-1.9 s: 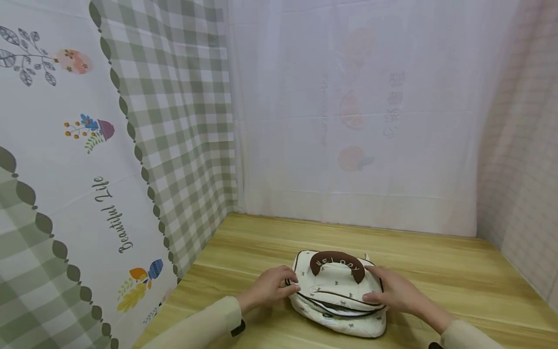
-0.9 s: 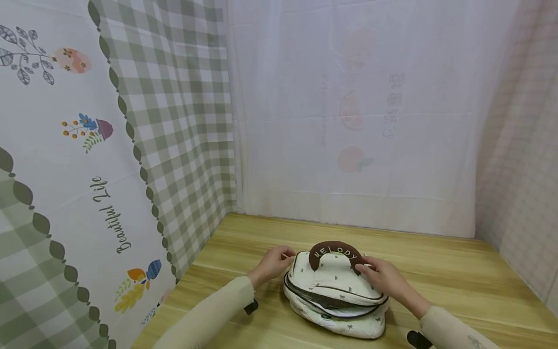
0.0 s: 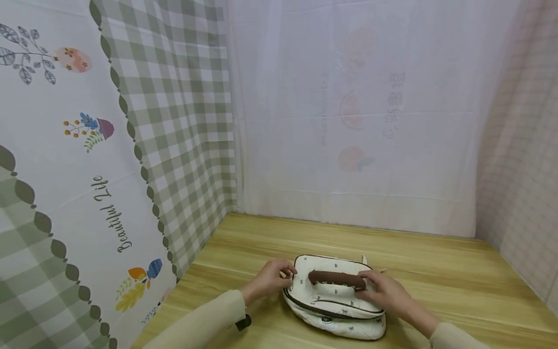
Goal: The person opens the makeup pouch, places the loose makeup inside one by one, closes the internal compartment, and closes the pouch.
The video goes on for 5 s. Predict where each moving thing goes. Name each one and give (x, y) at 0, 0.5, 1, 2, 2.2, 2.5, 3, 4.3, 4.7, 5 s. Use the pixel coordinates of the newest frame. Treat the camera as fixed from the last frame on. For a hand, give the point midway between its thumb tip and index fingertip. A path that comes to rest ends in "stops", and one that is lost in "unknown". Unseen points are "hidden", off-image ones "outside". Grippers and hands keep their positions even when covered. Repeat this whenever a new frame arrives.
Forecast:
left hand: (300, 281) (301, 254) (303, 251) (308, 261) (311, 259) (310, 260) (313, 263) (313, 263) (312, 262) (310, 259)

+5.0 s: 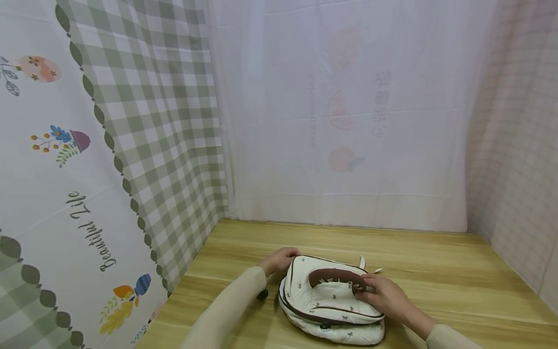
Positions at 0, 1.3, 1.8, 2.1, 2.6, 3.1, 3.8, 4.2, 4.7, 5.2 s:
left hand: (306, 263) (281, 276) (284, 263) (285, 265) (286, 270) (278, 272) (276, 300) (295, 321) (305, 324) (306, 276)
right hand: (359, 293) (360, 297) (357, 287) (357, 284) (351, 281) (352, 287) (349, 288) (349, 289) (349, 289) (350, 284)

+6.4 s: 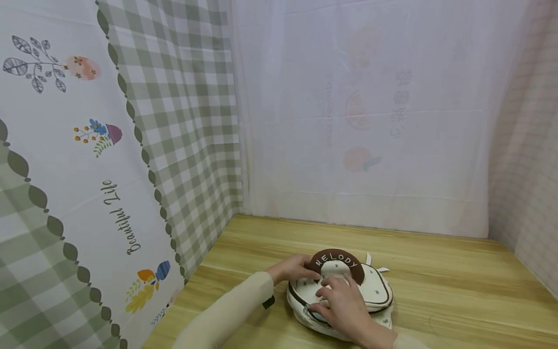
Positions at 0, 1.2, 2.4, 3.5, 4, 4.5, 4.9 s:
right hand: (321, 305) (317, 314) (313, 312) (316, 313) (316, 313) (318, 311) (329, 319)

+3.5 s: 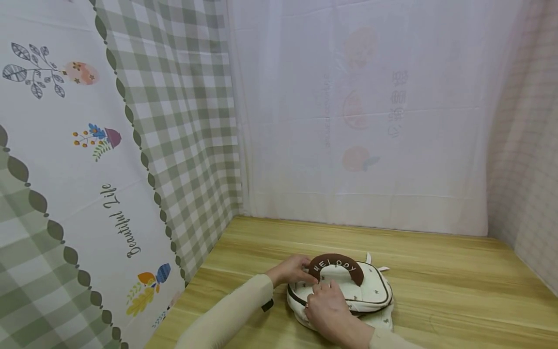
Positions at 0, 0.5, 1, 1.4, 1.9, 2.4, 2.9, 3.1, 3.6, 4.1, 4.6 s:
white makeup pouch with brown handle: (341, 298) (341, 298) (341, 298) (341, 298) (340, 297) (343, 297) (347, 293) (346, 293) (348, 295) (354, 299) (353, 298)
right hand: (316, 312) (316, 312) (318, 311) (330, 319) (369, 324) (406, 318) (410, 290) (405, 280) (402, 275) (395, 266) (379, 259)

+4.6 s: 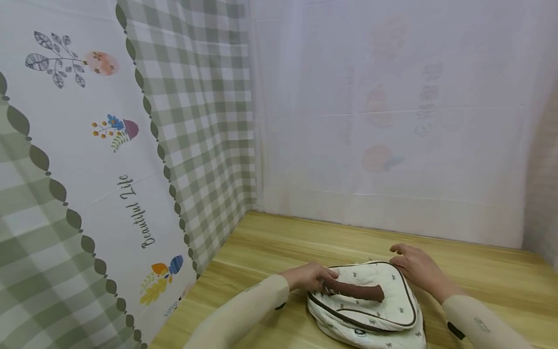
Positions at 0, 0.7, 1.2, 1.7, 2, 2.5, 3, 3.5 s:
left hand: (338, 292) (337, 291) (333, 291) (341, 285) (340, 270) (396, 331) (396, 338) (396, 336)
right hand: (397, 267) (399, 268) (389, 262) (400, 274) (402, 278) (403, 279) (404, 275) (392, 270)

